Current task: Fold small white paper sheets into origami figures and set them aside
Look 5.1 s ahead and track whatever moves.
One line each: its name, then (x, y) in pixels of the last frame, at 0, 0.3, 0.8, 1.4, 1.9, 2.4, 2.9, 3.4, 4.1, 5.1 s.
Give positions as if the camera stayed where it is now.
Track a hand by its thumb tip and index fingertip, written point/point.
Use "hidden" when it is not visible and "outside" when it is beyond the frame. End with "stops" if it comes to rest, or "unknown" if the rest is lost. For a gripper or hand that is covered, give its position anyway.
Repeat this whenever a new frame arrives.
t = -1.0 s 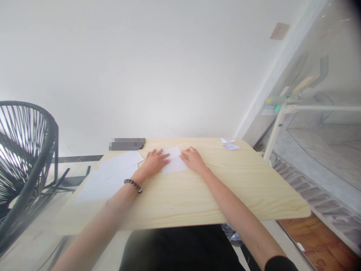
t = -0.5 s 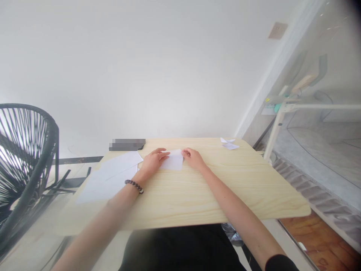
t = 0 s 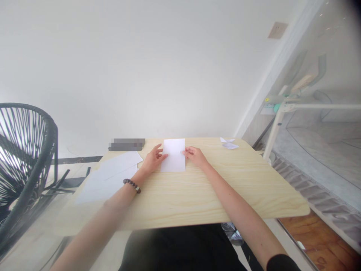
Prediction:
small white paper sheet: (173, 156) (173, 155) (173, 156) (174, 159) (174, 160) (173, 163) (173, 163) (173, 163) (173, 163) (173, 166)
left hand: (167, 155)/(163, 144) (167, 156)/(166, 150) (168, 156)/(168, 155) (162, 148)/(167, 153) (168, 157)/(169, 152) (167, 154)/(169, 155) (168, 156)/(169, 155) (168, 156)/(169, 155) (168, 156)/(169, 156) (169, 158)/(170, 159)
right hand: (184, 153)/(184, 153) (182, 155)/(182, 155) (182, 158)/(179, 154) (184, 157)/(180, 158) (187, 152)/(178, 150) (180, 156)/(178, 157) (181, 157)/(178, 158) (181, 157)/(178, 158) (180, 158)/(178, 158) (179, 161)/(177, 160)

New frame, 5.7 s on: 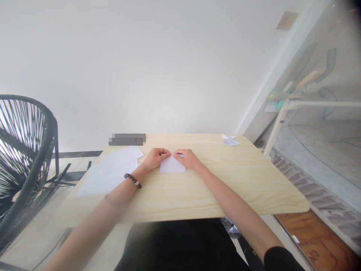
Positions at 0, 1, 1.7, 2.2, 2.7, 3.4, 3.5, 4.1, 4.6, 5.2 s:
right hand: (175, 156)/(172, 158) (180, 157)/(180, 160) (180, 158)/(180, 161) (178, 157)/(177, 159) stops

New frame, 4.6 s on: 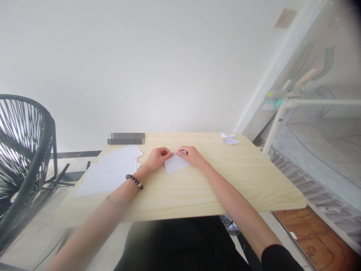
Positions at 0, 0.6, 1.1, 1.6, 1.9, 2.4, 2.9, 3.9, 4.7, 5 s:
small white paper sheet: (177, 163) (176, 164) (177, 164) (177, 163) (177, 161) (178, 161) (180, 156) stops
right hand: (179, 153)/(178, 155) (179, 153)/(178, 155) (178, 154)/(177, 155) (179, 152)/(178, 154) (180, 151)/(178, 153) (180, 150)/(179, 152) (185, 147)/(183, 149) stops

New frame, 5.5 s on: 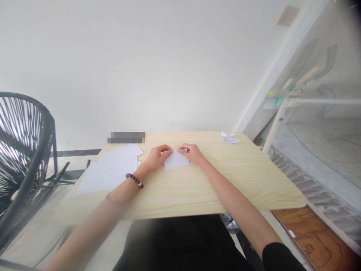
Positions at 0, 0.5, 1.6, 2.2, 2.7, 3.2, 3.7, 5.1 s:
left hand: (172, 152)/(173, 153) (172, 151)/(172, 154) (173, 154)/(174, 156) (173, 154)/(173, 157) (173, 153)/(172, 155) (171, 153)/(172, 154) (170, 154)/(171, 159) (170, 157)/(169, 163)
right hand: (179, 150)/(178, 152) (181, 152)/(178, 153) (179, 155)/(179, 155) (179, 154)/(182, 153) (180, 151)/(182, 153) (182, 150)/(181, 153) (185, 147)/(183, 149) (186, 148)/(185, 150)

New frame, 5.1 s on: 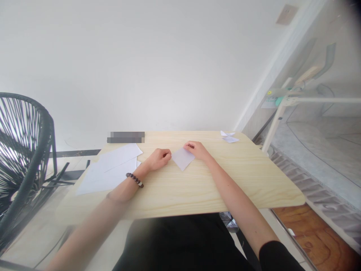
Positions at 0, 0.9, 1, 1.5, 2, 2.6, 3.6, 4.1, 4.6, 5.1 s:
small white paper sheet: (183, 158) (174, 163) (174, 163) (175, 163) (174, 162) (174, 157) stops
left hand: (169, 156)/(169, 162) (172, 153)/(173, 156) (173, 153)/(174, 156) (173, 154)/(174, 157) (173, 153)/(173, 156) (171, 154)/(173, 149) stops
right hand: (186, 147)/(185, 150) (181, 152)/(179, 154) (182, 152)/(179, 154) (186, 152)/(179, 150) (185, 151)/(183, 154) (180, 151)/(180, 151) (181, 153)/(175, 151) (181, 153)/(175, 152) (181, 154)/(175, 154) (183, 152)/(181, 153)

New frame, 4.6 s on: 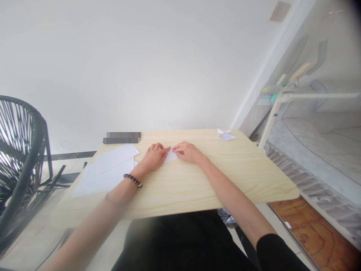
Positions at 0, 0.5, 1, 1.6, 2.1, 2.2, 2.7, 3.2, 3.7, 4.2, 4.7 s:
small white paper sheet: (171, 156) (171, 156) (169, 158) (169, 159) (170, 163) (170, 163) (169, 164) stops
left hand: (167, 154)/(171, 148) (166, 153)/(169, 149) (164, 152)/(165, 151) (167, 150)/(168, 150) (170, 153)/(170, 155) (170, 153)/(170, 156) (169, 154)/(169, 157) (170, 155)/(170, 158) (168, 155)/(168, 160) (170, 156)/(166, 162) (170, 155)/(164, 162)
right hand: (178, 153)/(172, 153) (180, 151)/(178, 152) (177, 147)/(179, 154) (177, 150)/(178, 155) (174, 153)/(174, 156) (174, 154)/(174, 156) (175, 155)/(173, 157) (175, 156)/(174, 159) (176, 157)/(176, 160) (175, 156)/(178, 160) (174, 156)/(179, 159)

